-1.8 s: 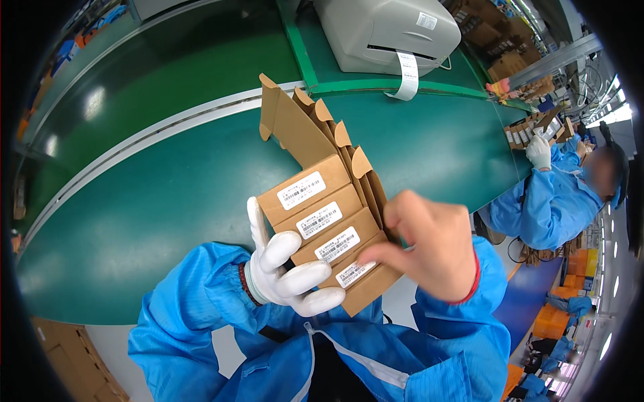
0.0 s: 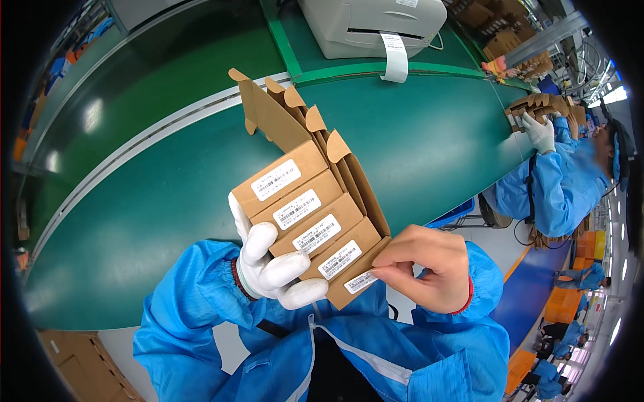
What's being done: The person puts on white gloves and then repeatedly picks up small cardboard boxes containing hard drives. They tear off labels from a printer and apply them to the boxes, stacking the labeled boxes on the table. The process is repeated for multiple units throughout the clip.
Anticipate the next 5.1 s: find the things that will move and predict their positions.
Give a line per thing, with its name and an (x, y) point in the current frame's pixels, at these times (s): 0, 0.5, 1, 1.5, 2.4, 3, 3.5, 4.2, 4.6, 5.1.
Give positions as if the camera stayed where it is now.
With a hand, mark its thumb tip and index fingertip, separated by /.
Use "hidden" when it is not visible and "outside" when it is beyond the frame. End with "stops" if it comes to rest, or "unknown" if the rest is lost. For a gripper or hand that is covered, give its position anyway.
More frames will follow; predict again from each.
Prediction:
stack of five cardboard boxes: (310, 221) (310, 222) (314, 223) (319, 227) (306, 221) (306, 225) (318, 232) (334, 218) (313, 224) (216, 131)
white barcode label: (339, 259) (338, 260) (351, 267) (362, 276) (343, 265) (351, 277) (362, 277) (378, 276) (348, 261) (242, 149)
white barcode label: (361, 281) (362, 274) (382, 297) (371, 289) (354, 277) (364, 290) (379, 294) (397, 298) (367, 279) (119, 221)
left hand: (322, 271)/(326, 291) (321, 268)/(323, 286) (325, 286)/(326, 291) (324, 283)/(325, 279) (315, 286)/(316, 281) (321, 285)/(314, 281) (317, 282)/(319, 292) (336, 291)/(334, 294) (335, 280)/(330, 297) (270, 177)/(270, 165)
right hand: (378, 274)/(383, 265) (385, 240)/(395, 225) (417, 277)/(410, 271) (414, 294)/(421, 296) (385, 251)/(383, 235) (373, 302)/(362, 258) (402, 325)/(394, 298) (406, 292)/(388, 260) (324, 142)/(320, 102) (222, 55)/(217, 33)

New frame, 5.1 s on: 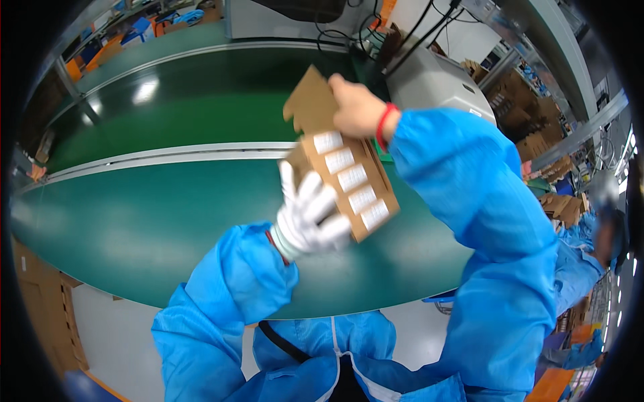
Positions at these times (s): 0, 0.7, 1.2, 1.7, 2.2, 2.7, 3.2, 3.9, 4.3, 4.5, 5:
stack of five cardboard boxes: (344, 179) (289, 87) (283, 84) (266, 85) (282, 77) (346, 75) stops
gray device with keypad: hidden (330, 91) (320, 90) (302, 89) hidden hidden hidden hidden hidden hidden hidden
white barcode label: (362, 199) (273, 105) (265, 102) (263, 99) (262, 97) (254, 97) (254, 97) hidden hidden hidden hidden
white barcode label: (374, 214) (256, 105) (261, 98) (261, 98) (261, 98) (261, 98) (261, 98) hidden hidden hidden hidden
white barcode label: hidden hidden hidden hidden hidden (449, 152) (445, 152) (478, 198) (483, 199) (483, 198) (483, 194)
left hand: (346, 224)/(354, 215) (275, 143)/(266, 119) (281, 141)/(273, 118) (250, 108)/(229, 94) (259, 100)/(244, 85) (247, 105)/(217, 93) (253, 129)/(230, 113) (308, 205)/(314, 184) (315, 220)/(323, 200) stops
right hand: (332, 113)/(330, 91) (330, 112)/(343, 104) (318, 105)/(322, 101) (312, 75)/(305, 82) (306, 80)/(305, 85) (457, 160)/(461, 152) (449, 158)/(450, 152) (483, 192)/(482, 196) (490, 199)/(489, 197) (492, 197)/(480, 200) (488, 198)/(482, 202)

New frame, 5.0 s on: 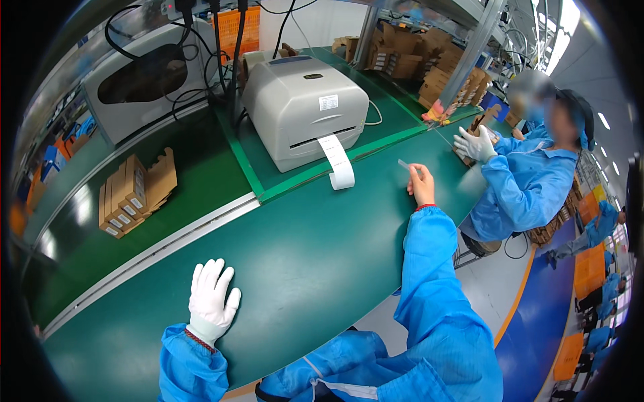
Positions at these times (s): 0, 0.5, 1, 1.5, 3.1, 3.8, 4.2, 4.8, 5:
stack of five cardboard boxes: (476, 137) (476, 137) (476, 137) (385, 176) (290, 314) (306, 296) (288, 300) (284, 297) (284, 294)
white barcode label: (404, 165) (410, 185) (406, 194) hidden hidden hidden hidden (258, 269) (255, 280)
right hand: (411, 166)/(408, 172) (412, 167)/(413, 176) (411, 201)/(434, 186) (424, 155)/(451, 130) (339, 339)/(361, 298) (343, 254)/(335, 229) (309, 250)/(283, 205) (266, 274)/(261, 262) (268, 276)/(265, 268)

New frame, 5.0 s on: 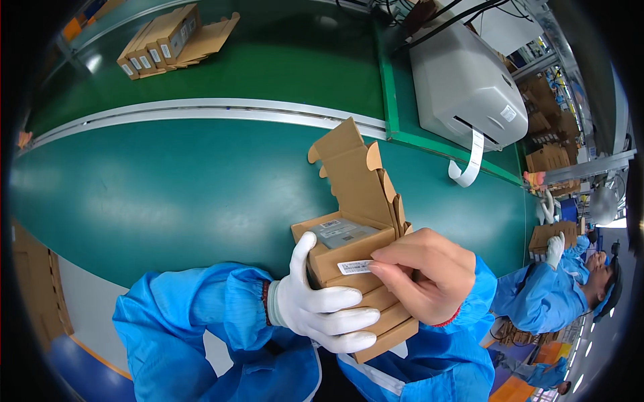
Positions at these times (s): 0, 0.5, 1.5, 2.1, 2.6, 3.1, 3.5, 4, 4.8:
stack of five cardboard boxes: (357, 283) (358, 281) (359, 271) (349, 265) (363, 266) (369, 263) (370, 260) (368, 256) (361, 251)
white barcode label: (357, 267) (358, 257) (348, 243) (335, 233) (353, 233) (364, 231) (364, 228) (359, 225) (351, 219)
white barcode label: hidden hidden hidden (469, 149) (407, 250) (376, 255) (374, 249) (368, 246) (360, 241)
left hand: (354, 324)/(367, 330) (355, 322)/(368, 325) (354, 311)/(365, 316) (347, 301)/(358, 308) (351, 297)/(367, 309) (357, 301)/(372, 305) (358, 297)/(373, 300) (357, 289)/(371, 295) (356, 285)/(367, 288)
right hand: (370, 266)/(381, 258) (371, 256)/(380, 251) (522, 168)/(525, 162) (474, 154)/(475, 150) (427, 239)/(432, 240) (388, 250)/(395, 246) (388, 244)/(395, 240) (415, 220)/(435, 201) (473, 148)/(476, 139)

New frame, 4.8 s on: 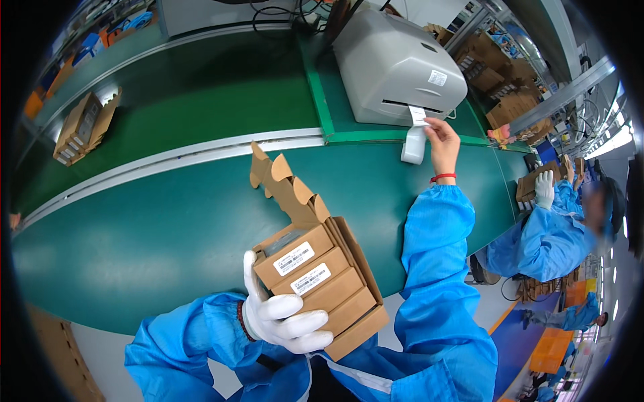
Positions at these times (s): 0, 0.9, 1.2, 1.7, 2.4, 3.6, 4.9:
stack of five cardboard boxes: (320, 286) (328, 281) (329, 278) (329, 276) (324, 271) (333, 266) (330, 269)
white barcode label: (294, 258) (302, 249) (306, 247) (305, 245) (296, 242) (309, 235) (303, 239)
white barcode label: (311, 279) (319, 270) (322, 268) (321, 266) (312, 263) (326, 256) (318, 260)
white barcode label: (421, 123) (341, 295) (331, 292) (336, 288) (327, 283) (340, 277) (333, 281)
white barcode label: hidden hidden hidden hidden (421, 126) (355, 299) (350, 300)
left hand: (322, 326)/(330, 329) (324, 317)/(340, 331) (329, 312)/(342, 325) (333, 306)/(342, 318) (327, 306)/(332, 313) (337, 299)/(349, 313) (337, 302)/(343, 307)
right hand: (426, 127)/(425, 117) (356, 288)/(363, 280) (347, 285)/(354, 280) (394, 203)/(411, 191) (429, 129)/(428, 124) (366, 291)/(373, 283) (426, 125)/(427, 111)

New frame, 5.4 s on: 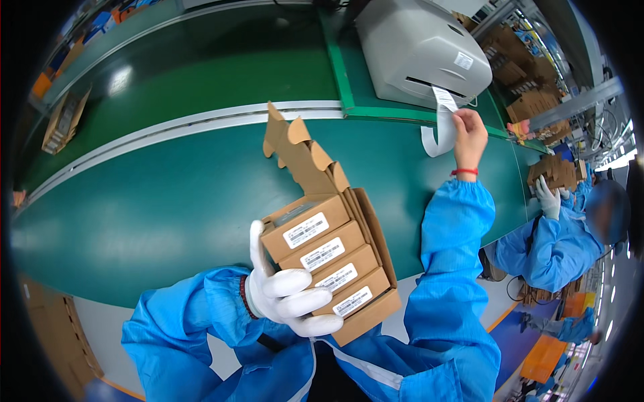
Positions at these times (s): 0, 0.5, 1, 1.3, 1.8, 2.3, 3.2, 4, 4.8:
stack of five cardboard boxes: (330, 264) (330, 268) (324, 266) (325, 266) (325, 266) (333, 269) (339, 267) (344, 269) (345, 260)
white barcode label: (306, 230) (302, 228) (292, 222) (293, 220) (293, 222) (306, 226) (312, 226) (318, 225) (316, 217)
white barcode label: (322, 254) (321, 253) (311, 249) (311, 248) (312, 250) (327, 256) (331, 253) (340, 256) (338, 243)
white barcode label: (336, 278) (336, 279) (329, 277) (329, 277) (331, 278) (343, 284) (346, 279) (357, 285) (351, 271)
white barcode label: (352, 301) (354, 302) (350, 303) (349, 303) (350, 304) (360, 308) (363, 301) hidden (369, 294)
white barcode label: (449, 105) (407, 309) (367, 327) (365, 324) (368, 324) (377, 332) (376, 317) hidden (381, 312)
left hand: (332, 301)/(342, 317) (334, 303)/(340, 319) (329, 329)/(339, 323) (327, 331)/(338, 325) (336, 324)/(340, 332) (343, 310)/(345, 321) (338, 300)/(337, 314) (329, 305)/(335, 316) (323, 298)/(311, 276)
right hand: (455, 115)/(457, 114) (423, 290)/(428, 289) (383, 319)/(390, 311) (377, 316)/(387, 312) (384, 313)/(396, 307) (376, 347)/(382, 316) (401, 346)/(429, 300) (408, 352)/(409, 338) (369, 312)/(411, 241)

